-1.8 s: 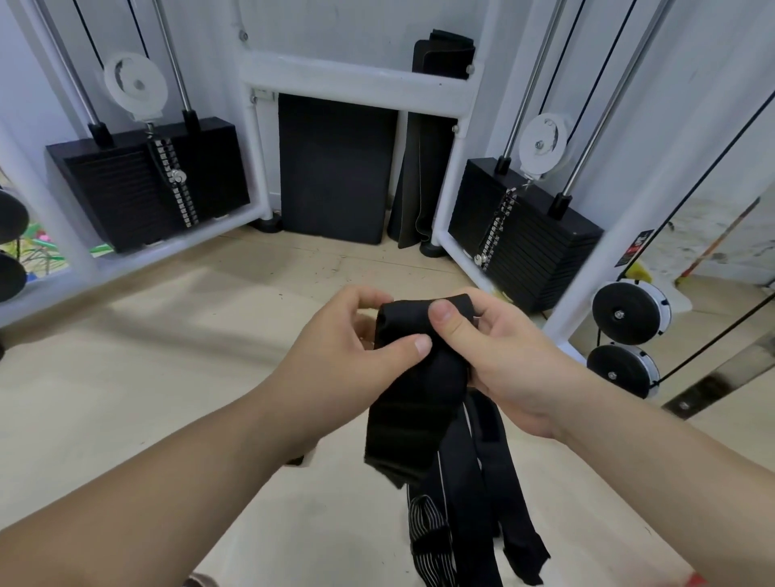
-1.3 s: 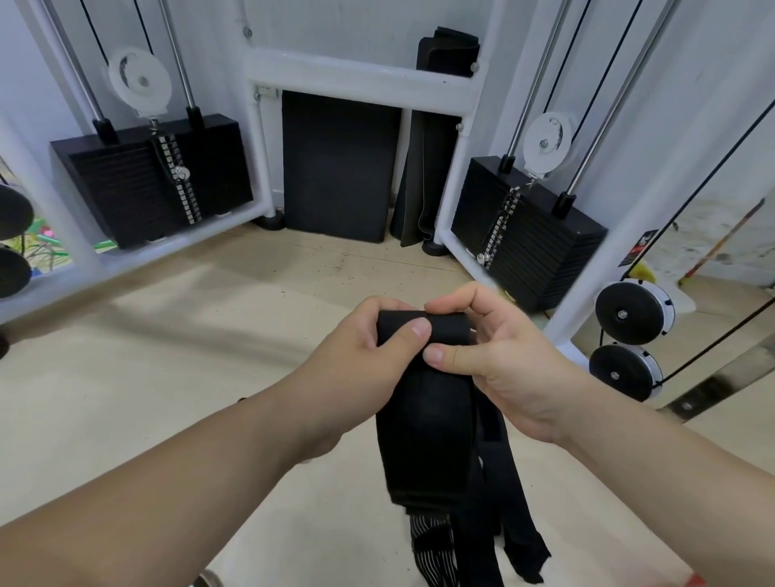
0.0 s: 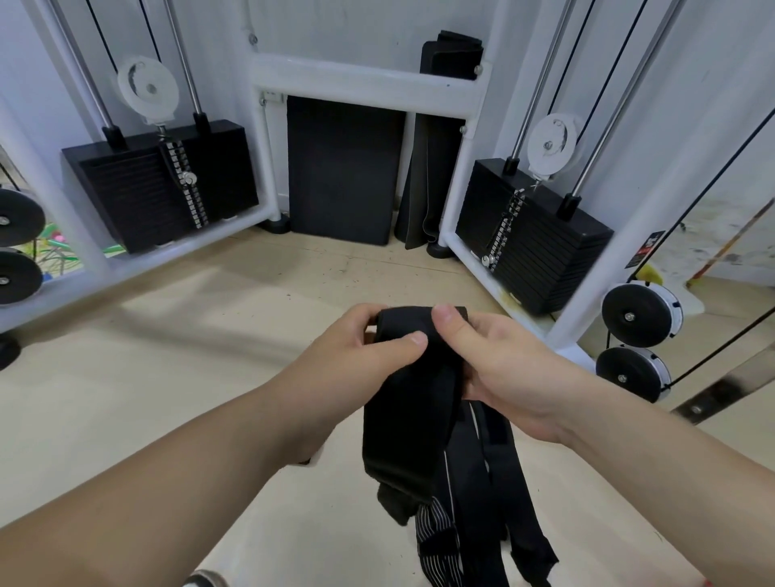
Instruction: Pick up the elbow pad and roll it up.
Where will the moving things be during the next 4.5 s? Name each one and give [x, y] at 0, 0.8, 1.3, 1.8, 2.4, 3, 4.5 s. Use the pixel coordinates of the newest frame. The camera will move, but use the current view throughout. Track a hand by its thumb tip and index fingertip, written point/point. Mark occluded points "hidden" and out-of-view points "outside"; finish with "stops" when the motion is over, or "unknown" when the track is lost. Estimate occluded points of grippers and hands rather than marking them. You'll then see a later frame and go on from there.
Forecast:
black wrap with white lettering: [414, 387] [417, 375] [413, 376] [417, 389] [425, 380] [416, 357] [438, 320]
left hand: [429, 327]/[418, 316] [426, 346]/[429, 303] [415, 304]/[416, 322] [432, 316]/[420, 329] [437, 348]/[415, 298] [430, 311]/[445, 342] [412, 338]/[402, 350]
right hand: [433, 309]/[403, 332] [429, 310]/[394, 336] [417, 364]/[410, 312] [429, 384]/[399, 317] [427, 313]/[402, 338] [418, 373]/[426, 312] [432, 325]/[443, 305]

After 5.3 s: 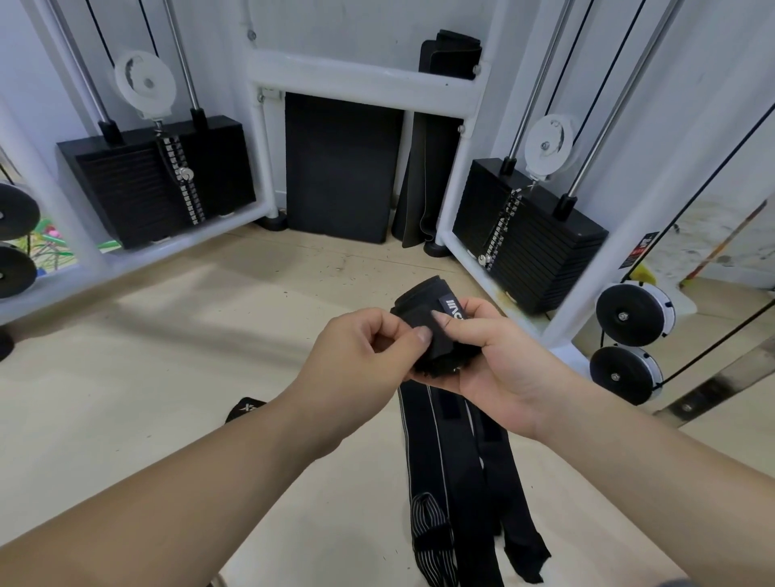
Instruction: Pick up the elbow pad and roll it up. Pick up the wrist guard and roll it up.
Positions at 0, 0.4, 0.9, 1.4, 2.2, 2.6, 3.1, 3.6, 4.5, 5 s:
black wrap with white lettering: [436, 324] [427, 319] [438, 326] [437, 331] [409, 354] [355, 446] [298, 468] [327, 436] [323, 452] [323, 452]
black wrap with grey edging and striped end: [424, 460] [424, 460] [424, 460] [424, 460] [424, 460] [424, 460] [424, 460] [424, 460] [424, 460] [397, 394]
left hand: [421, 325]/[415, 348] [422, 320]/[402, 345] [388, 359]/[391, 339] [403, 359]/[405, 353] [414, 384]/[414, 371] [387, 475]/[377, 462] [322, 469]/[307, 486] [333, 436]/[324, 452] [405, 486]/[401, 480] [417, 484]/[413, 497]
right hand: [427, 327]/[429, 311] [411, 317]/[421, 310] [439, 307]/[440, 310] [432, 306]/[423, 322] [409, 357]/[419, 338] [352, 425]/[356, 448] [328, 455]/[322, 464] [343, 435]/[339, 438] [428, 456]/[430, 455] [418, 475]/[416, 495]

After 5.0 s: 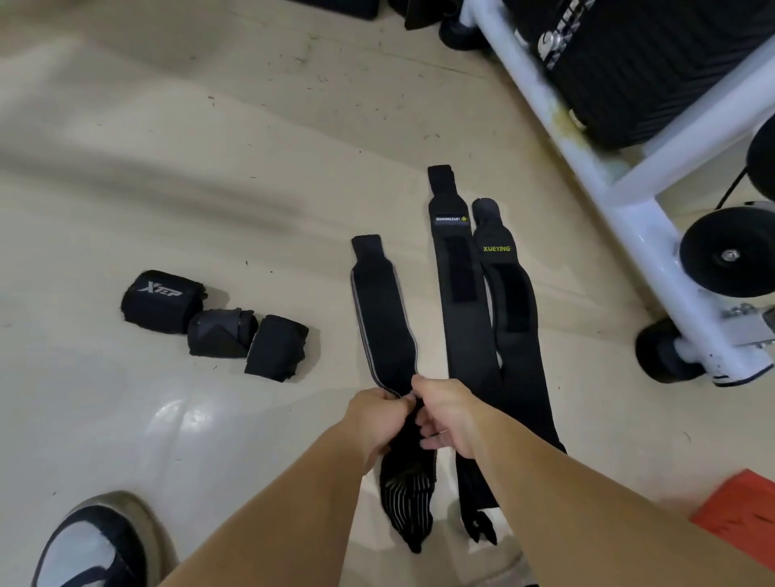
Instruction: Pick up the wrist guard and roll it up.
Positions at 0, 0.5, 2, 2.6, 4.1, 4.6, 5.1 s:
black wrap with grey edging and striped end: [400, 387] [411, 366] hidden [359, 195] hidden hidden [498, 411]
left hand: [414, 398]/[408, 415] [400, 325]/[402, 338] unknown
right hand: [416, 382]/[410, 405] [426, 325]/[412, 349] unknown

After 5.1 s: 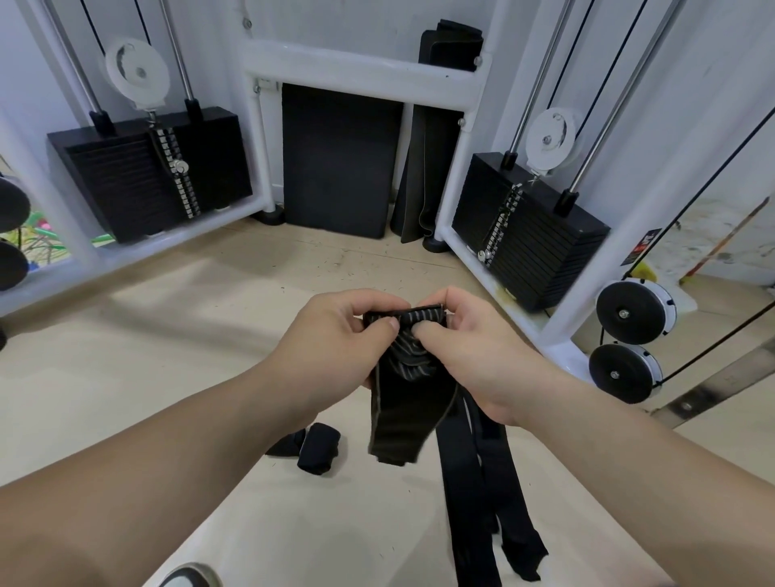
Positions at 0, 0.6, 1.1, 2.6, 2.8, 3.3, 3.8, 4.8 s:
black wrap with grey edging and striped end: [409, 381] [411, 391] [414, 372] [390, 379] [400, 373] [402, 381] [414, 366] [402, 373]
left hand: [389, 320]/[413, 313] [385, 312]/[412, 303] [391, 305]/[411, 335] [385, 297]/[394, 304] [393, 304]/[403, 302] [398, 306]/[402, 307] [407, 326]/[405, 305] [398, 296]/[400, 302]
right hand: [415, 330]/[412, 321] [423, 321]/[413, 312] [427, 311]/[412, 308] [410, 302]/[386, 307] [415, 300]/[385, 325] [416, 343]/[408, 311] [407, 313]/[400, 318] [406, 325]/[401, 296]

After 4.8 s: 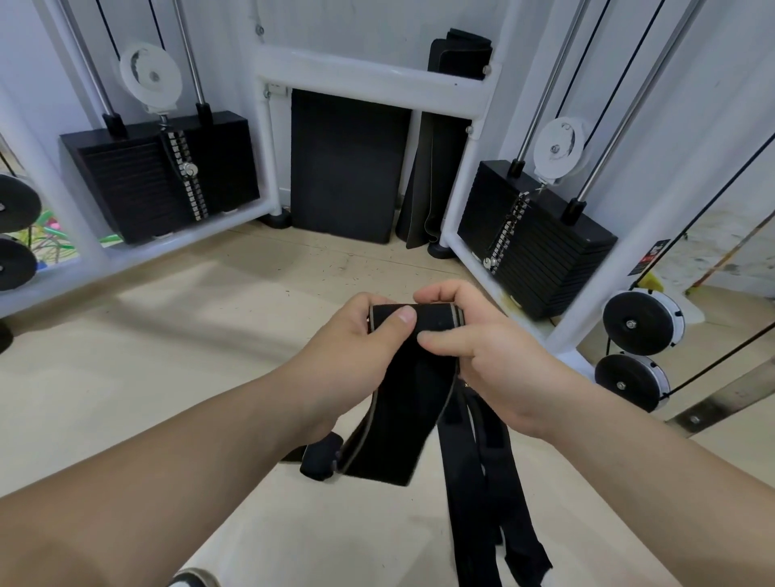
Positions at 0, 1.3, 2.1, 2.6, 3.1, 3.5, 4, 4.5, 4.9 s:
black wrap with grey edging and striped end: [412, 381] [414, 355] [411, 332] [431, 317] [435, 311] [438, 317] [446, 315] [427, 320] [423, 345]
left hand: [409, 303]/[411, 310] [423, 343]/[403, 297] [428, 316]/[403, 303] [423, 357]/[416, 361] [422, 341]/[404, 368] [425, 349]/[415, 386] [422, 330]/[432, 355] [413, 323]/[428, 342] [402, 335]/[396, 337]
right hand: [417, 333]/[412, 303] [424, 320]/[408, 314] [431, 293]/[403, 316] [457, 279]/[426, 309] [455, 283]/[435, 297] [456, 288]/[438, 308] [451, 306]/[454, 304] [421, 342]/[432, 314] [420, 346]/[412, 322]

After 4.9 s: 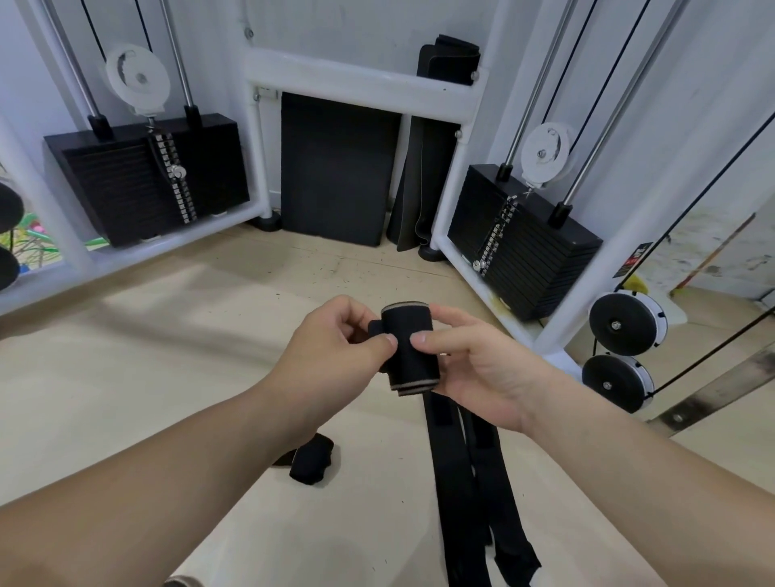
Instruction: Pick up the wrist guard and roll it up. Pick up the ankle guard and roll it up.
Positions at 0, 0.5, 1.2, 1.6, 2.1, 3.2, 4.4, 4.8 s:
black wrap with grey edging and striped end: [409, 347] [433, 349] [419, 354] [415, 370] [434, 455] [361, 466] [355, 467] [355, 467]
black wrap with white and yellow logo: [454, 467] [454, 467] [454, 467] [454, 467] [454, 467] [454, 467] [454, 467] [436, 480]
left hand: [389, 338]/[382, 340] [399, 379]/[433, 335] [443, 388]/[407, 359] [417, 376]/[417, 361] [432, 467]/[438, 457] [328, 469]/[333, 466] [430, 501]/[435, 494] [437, 504]/[429, 506]
right hand: [407, 349]/[400, 325] [409, 349]/[424, 325] [387, 364]/[411, 339] [421, 366]/[407, 353] [425, 434]/[433, 407] [347, 459]/[366, 460] [448, 477]/[461, 464] [448, 488]/[450, 488]

